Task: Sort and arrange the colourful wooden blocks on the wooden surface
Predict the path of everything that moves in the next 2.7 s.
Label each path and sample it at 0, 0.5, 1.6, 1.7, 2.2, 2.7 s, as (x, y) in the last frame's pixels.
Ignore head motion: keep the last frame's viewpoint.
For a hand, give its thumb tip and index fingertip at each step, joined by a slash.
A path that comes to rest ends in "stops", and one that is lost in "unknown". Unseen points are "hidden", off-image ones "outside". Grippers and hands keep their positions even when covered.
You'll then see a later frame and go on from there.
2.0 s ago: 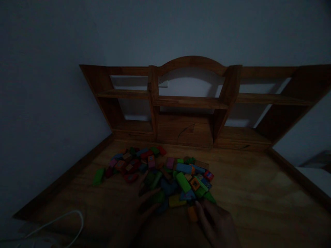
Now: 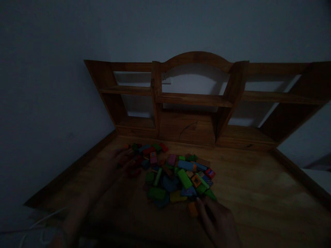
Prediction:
pair of dark red blocks: (137, 161) (137, 161) (137, 160) (137, 160) (149, 166) (163, 173)

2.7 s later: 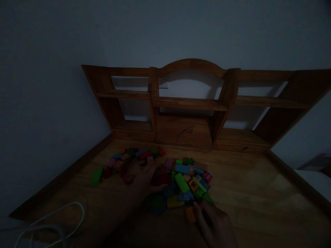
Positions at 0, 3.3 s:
pair of dark red blocks: (161, 178) (156, 189)
pink picture block: (151, 160) (160, 162)
left hand: (163, 183)/(161, 165) (155, 159)/(160, 156)

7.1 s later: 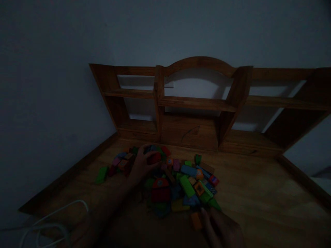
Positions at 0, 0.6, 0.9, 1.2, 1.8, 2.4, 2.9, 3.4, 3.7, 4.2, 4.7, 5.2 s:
red and blue blocks: (153, 155) (174, 168) (174, 167) (175, 166) (177, 165) (177, 165) (177, 165) (177, 165) (177, 165) (177, 165) (177, 165) hidden
green and red blocks: (163, 150) (163, 150) (163, 150) (163, 150) (163, 150) (163, 150) (163, 150) (163, 150) (164, 152) (164, 151) (174, 150) (187, 172)
left hand: (160, 161)/(158, 153) (179, 182)/(181, 171) (178, 181)/(181, 170) (179, 177)/(182, 169) (178, 177)/(185, 165) (177, 171)/(185, 163) (162, 155)/(167, 149) (165, 157)/(165, 147) (167, 155)/(165, 147) (166, 155)/(165, 146) (175, 157)/(174, 143) (187, 184)/(192, 164)
right hand: (206, 221)/(201, 218) (205, 214)/(204, 222) (205, 215)/(204, 221) (205, 216)/(203, 222) (205, 216)/(204, 224) (206, 215)/(203, 222) (205, 216)/(204, 224) (206, 217)/(203, 223) (205, 216)/(204, 224) (206, 218)/(202, 222) (205, 216)/(203, 222) (205, 215)/(203, 222)

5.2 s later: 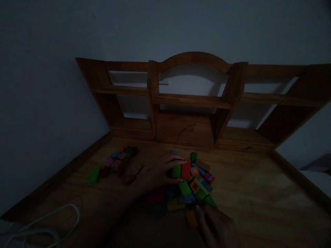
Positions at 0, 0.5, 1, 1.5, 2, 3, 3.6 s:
left hand: (182, 183)/(188, 163) (183, 182)/(189, 167) (184, 181)/(188, 162) (174, 165)/(178, 154) (126, 183)/(130, 175) unknown

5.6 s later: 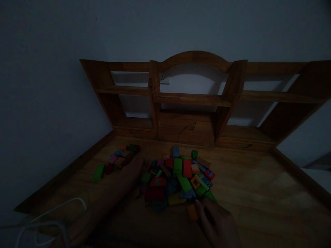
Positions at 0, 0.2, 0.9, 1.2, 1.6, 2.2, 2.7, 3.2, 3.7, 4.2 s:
red arch block and tan cube: hidden hidden (145, 155) (151, 154) (152, 154) (150, 148) (177, 166) (181, 178) hidden hidden
left hand: (143, 167)/(144, 166) (142, 167)/(143, 166) (148, 158)/(148, 152) (157, 154)/(155, 152) (157, 155)/(156, 153) (157, 150)/(156, 146) (181, 168)/(180, 163) (182, 182)/(188, 177) (172, 192)/(185, 187) (185, 216)/(190, 201)

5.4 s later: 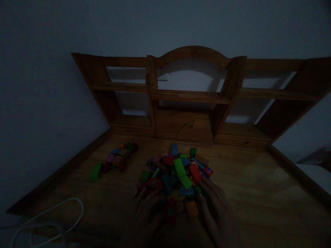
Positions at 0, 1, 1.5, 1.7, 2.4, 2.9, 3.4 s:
orange and tan cubes: (119, 156) (119, 156) (134, 160) (143, 162) (163, 167) (171, 172) (170, 176)
left hand: (164, 216)/(166, 211) (117, 172)/(117, 164) unknown

